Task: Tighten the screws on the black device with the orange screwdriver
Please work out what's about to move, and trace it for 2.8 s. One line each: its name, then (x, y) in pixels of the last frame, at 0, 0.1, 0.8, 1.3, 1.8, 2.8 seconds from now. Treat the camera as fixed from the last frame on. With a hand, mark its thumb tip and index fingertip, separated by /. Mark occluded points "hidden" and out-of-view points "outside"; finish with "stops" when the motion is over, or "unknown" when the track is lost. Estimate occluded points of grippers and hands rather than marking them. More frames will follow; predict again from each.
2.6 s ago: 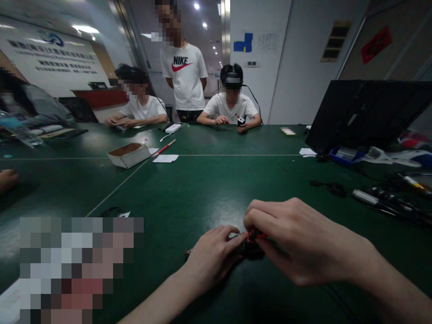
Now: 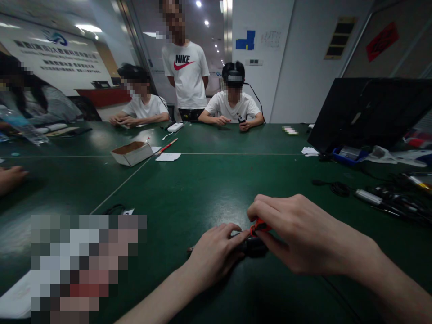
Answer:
right hand: (263, 233)/(259, 230) (260, 229)/(258, 228) (264, 234)/(260, 235) (261, 234)/(265, 232) (262, 233)/(259, 233) (254, 235)/(265, 234)

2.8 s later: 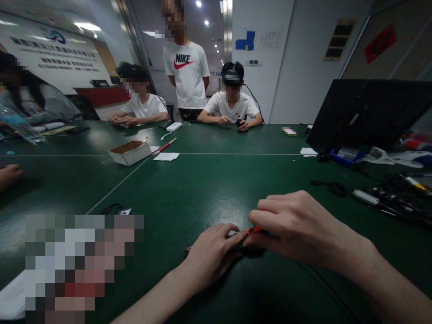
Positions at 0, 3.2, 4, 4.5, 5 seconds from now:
right hand: (251, 236)/(262, 234) (259, 236)/(255, 234) (254, 232)/(253, 229) (254, 229)/(251, 224) (255, 230)/(253, 227)

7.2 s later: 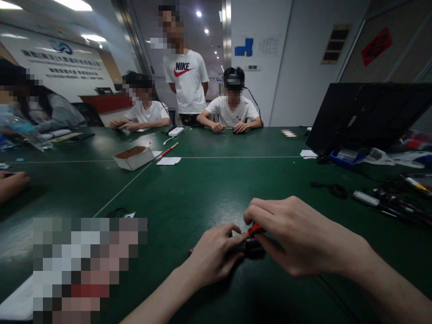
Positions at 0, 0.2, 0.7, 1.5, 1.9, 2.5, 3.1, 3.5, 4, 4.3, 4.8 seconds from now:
right hand: (259, 237)/(257, 235) (257, 231)/(254, 229) (260, 234)/(254, 233) (253, 229)/(255, 227) (262, 234)/(255, 233) (258, 234)/(255, 232) (253, 236)/(259, 233) (255, 230)/(254, 229) (250, 235)/(260, 229) (250, 229)/(251, 226) (254, 250)/(256, 246)

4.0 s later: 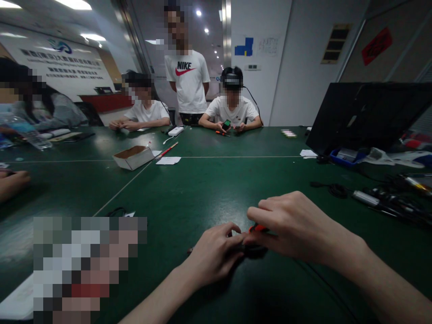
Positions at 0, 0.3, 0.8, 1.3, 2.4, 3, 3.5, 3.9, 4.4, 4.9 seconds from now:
orange and black screwdriver: (255, 228) (256, 227) (249, 234) (258, 220) (253, 221) (252, 219) (251, 215) stops
left hand: (239, 254)/(249, 244) (239, 254)/(247, 247) (238, 253)/(246, 247) (238, 254)/(249, 243) (238, 254)/(242, 252) (238, 253)/(245, 246) stops
right hand: (249, 234)/(259, 229) (249, 229)/(251, 226) (254, 250)/(255, 246) (257, 217)/(255, 214) (256, 208)/(249, 234) (255, 201)/(248, 230) (255, 196)/(248, 224) (253, 203)/(247, 217) (252, 208)/(247, 213) (255, 211)/(247, 214)

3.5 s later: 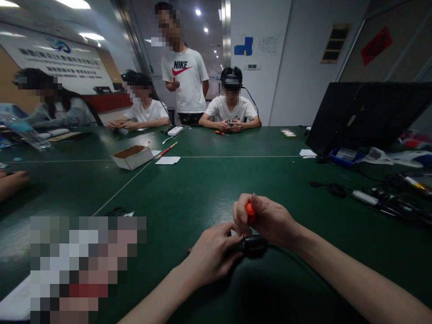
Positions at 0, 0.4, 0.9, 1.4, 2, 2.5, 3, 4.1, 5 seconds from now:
left hand: (238, 253)/(244, 247) (238, 254)/(246, 245) (238, 253)/(245, 245) (238, 254)/(245, 246) (238, 254)/(248, 242) stops
right hand: (254, 195)/(247, 223) (252, 203)/(246, 217) (251, 207)/(246, 212) (254, 210)/(247, 214) (254, 199)/(246, 210) (257, 197)/(252, 205) (263, 193)/(253, 217) (251, 193)/(245, 214) (250, 200)/(248, 210)

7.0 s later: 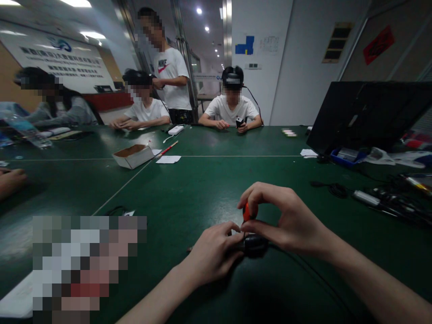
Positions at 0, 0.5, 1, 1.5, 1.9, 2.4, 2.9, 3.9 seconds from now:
right hand: (245, 225)/(248, 218) (246, 219)/(237, 209) (247, 221)/(241, 205) (249, 219)/(232, 211) (245, 224)/(242, 206) (248, 216)/(235, 207) (246, 220)/(241, 200) (251, 214)/(237, 206)

